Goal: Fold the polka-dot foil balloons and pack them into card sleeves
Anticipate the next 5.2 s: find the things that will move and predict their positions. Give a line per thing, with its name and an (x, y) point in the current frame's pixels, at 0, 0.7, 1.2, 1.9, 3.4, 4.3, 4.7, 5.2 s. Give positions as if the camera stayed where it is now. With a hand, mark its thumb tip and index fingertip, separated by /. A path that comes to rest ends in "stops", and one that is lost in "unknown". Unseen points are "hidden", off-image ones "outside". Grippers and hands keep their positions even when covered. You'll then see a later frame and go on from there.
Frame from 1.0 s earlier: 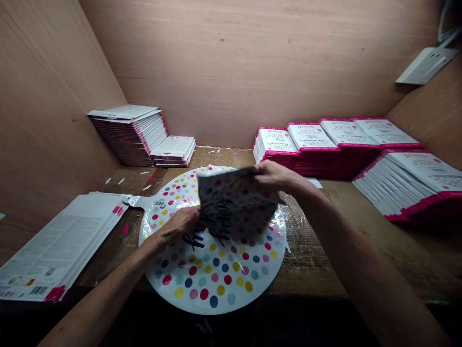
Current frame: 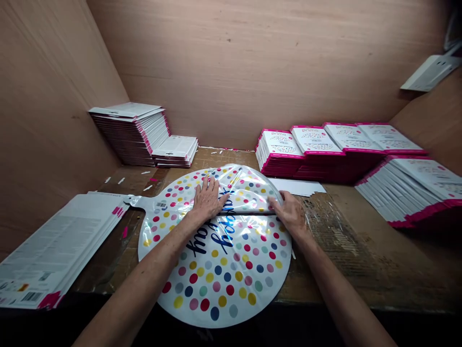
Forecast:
polka-dot foil balloon: (242, 193) (234, 194) (248, 203) (208, 214) (219, 220) (226, 262) (235, 261) (224, 252)
white and pink card sleeve: (58, 248) (58, 248) (58, 248) (58, 248) (58, 248) (50, 251) (140, 216) (172, 217)
left hand: (228, 194)/(219, 182) (228, 186)/(219, 175) (227, 200)/(223, 185) (186, 226)/(187, 228) (203, 218)/(200, 211) (97, 234)/(91, 243) (131, 238)/(144, 233) (194, 237)/(191, 231)
right hand: (271, 200)/(274, 197) (261, 206)/(252, 199) (249, 235)/(249, 228) (227, 213)/(225, 217) (221, 208)/(227, 201) (224, 239)/(238, 243) (233, 240)/(246, 246) (215, 232)/(226, 235)

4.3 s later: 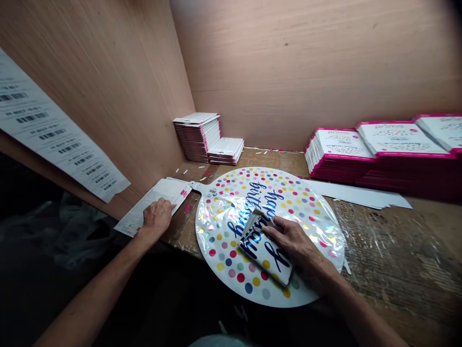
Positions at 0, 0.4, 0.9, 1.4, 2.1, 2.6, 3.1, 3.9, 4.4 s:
polka-dot foil balloon: (266, 249) (275, 249) (264, 238) (251, 230) (252, 216) (257, 235) hidden hidden hidden
white and pink card sleeve: (150, 207) (199, 195) (221, 200) (220, 195) (231, 185) (232, 188) (249, 206) (274, 242) (278, 246)
left hand: (173, 203)/(168, 209) (194, 209)/(200, 209) (238, 221)/(235, 216) (226, 215)/(228, 217) (241, 205)/(229, 200) (221, 199)/(254, 195) (238, 207)/(261, 206) (279, 235)/(284, 224) (281, 238)/(287, 225)
right hand: (265, 227)/(279, 235) (274, 229)/(288, 239) (257, 219)/(267, 225) (248, 211)/(254, 206) (254, 220)/(265, 201) (261, 250)/(249, 234) (248, 242)/(240, 230) (287, 261)/(282, 259) (282, 277)/(292, 275)

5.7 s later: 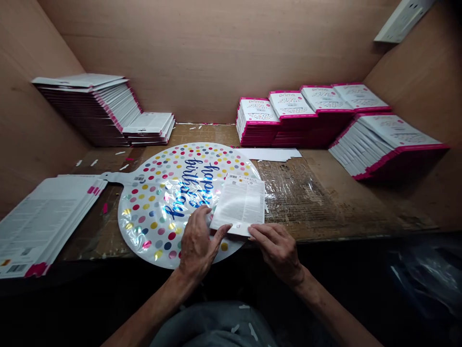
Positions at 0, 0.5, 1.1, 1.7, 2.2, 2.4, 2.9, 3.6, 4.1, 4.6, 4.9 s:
polka-dot foil balloon: (191, 195) (191, 195) (191, 195) (193, 194) (194, 198) (195, 197) (185, 202) (209, 200) (204, 202) (213, 162) (213, 168)
white and pink card sleeve: (239, 205) (197, 179) (156, 131) (146, 122) stops
left hand: (227, 222)/(212, 211) (194, 196)/(194, 194) (144, 137)/(144, 140) (126, 213)/(121, 225) (120, 204)/(124, 218) (119, 190)/(128, 195) (136, 190)/(131, 190) (199, 245)/(174, 264) (182, 195)/(171, 215) unknown
right hand: (251, 239)/(244, 230) (201, 203)/(203, 203) (175, 254)/(167, 248) (123, 191)/(135, 197) (124, 187)/(131, 184) (135, 185)/(140, 189) (196, 172)/(199, 181) (221, 186)/(221, 178) (235, 224)/(232, 203) (224, 150)/(230, 158) (245, 166)/(247, 171)

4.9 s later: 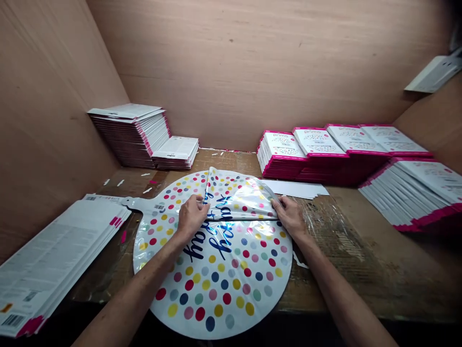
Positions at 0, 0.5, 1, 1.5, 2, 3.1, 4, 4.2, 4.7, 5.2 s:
polka-dot foil balloon: (238, 200) (235, 196) (237, 225) (215, 267) (207, 227) (217, 262) (218, 223) (217, 245) (240, 272) (252, 271)
white and pink card sleeve: (49, 262) (49, 262) (49, 262) (49, 262) (49, 262) (49, 262) (49, 262) (49, 262) (43, 265) (132, 224)
left hand: (207, 205)/(203, 200) (220, 211)/(213, 197) (229, 230)/(227, 235) (183, 259)/(192, 245) (186, 241)/(178, 232) (192, 256)/(214, 247) (204, 230)/(195, 222) (205, 226)/(196, 219) (101, 243)/(94, 248) (137, 240)/(141, 241)
right hand: (273, 202)/(273, 206) (257, 217)/(251, 211) (223, 274)/(224, 251) (237, 268)/(223, 256) (217, 224)/(229, 234) (236, 291)/(219, 282) (213, 216)/(218, 207) (212, 233)/(215, 223) (231, 245)/(241, 253) (245, 247)/(252, 256)

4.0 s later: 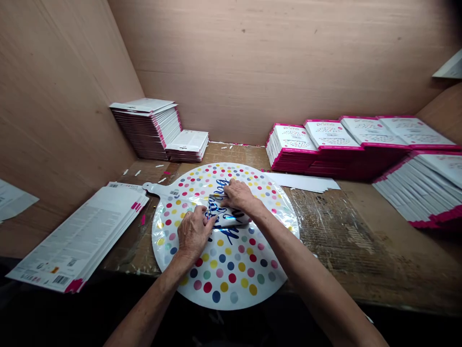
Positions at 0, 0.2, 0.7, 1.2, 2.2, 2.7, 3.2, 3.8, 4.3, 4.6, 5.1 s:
polka-dot foil balloon: (227, 212) (227, 232) (248, 260) (262, 258) (233, 229) (226, 218) (232, 241) hidden hidden hidden hidden
white and pink card sleeve: (79, 236) (79, 236) (77, 239) (151, 208) (205, 193) (201, 187) (210, 201) (217, 200) (225, 209) (251, 240) (257, 245)
left hand: (214, 216)/(206, 209) (216, 212)/(207, 206) (125, 223)/(119, 228) (155, 221)/(159, 223) (209, 216)/(210, 223) (213, 213)/(204, 208) (190, 208)/(225, 200) (193, 201)/(225, 192) (213, 201)/(233, 210) (228, 218)/(219, 218) (259, 240)/(262, 225)
right hand: (223, 205)/(227, 197) (222, 219)/(224, 211) (240, 230)/(249, 238) (253, 232)/(260, 241) (230, 210)/(235, 205) (227, 224)/(235, 200) (236, 258)/(222, 240) (230, 237)/(217, 232) (230, 258)/(219, 238) (260, 283)/(254, 286) (261, 265)/(261, 266)

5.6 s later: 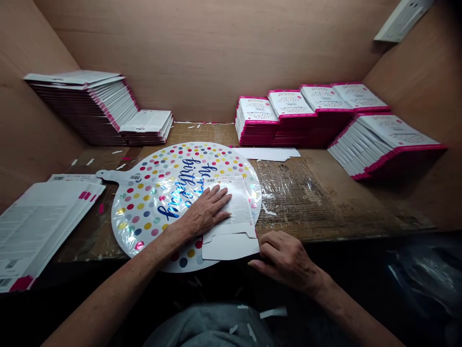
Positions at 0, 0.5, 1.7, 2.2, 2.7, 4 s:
white and pink card sleeve: (228, 216) (225, 213) (184, 177) (141, 120) stops
left hand: (230, 214)/(233, 199) (222, 269)/(223, 247) (168, 191)/(171, 195) (125, 130)/(130, 136) (120, 218)/(121, 230) unknown
right hand: (248, 264)/(256, 255) (239, 256)/(233, 242) (180, 196)/(185, 200) (164, 242)/(166, 245) (109, 195)/(117, 196) (185, 174)/(188, 181)

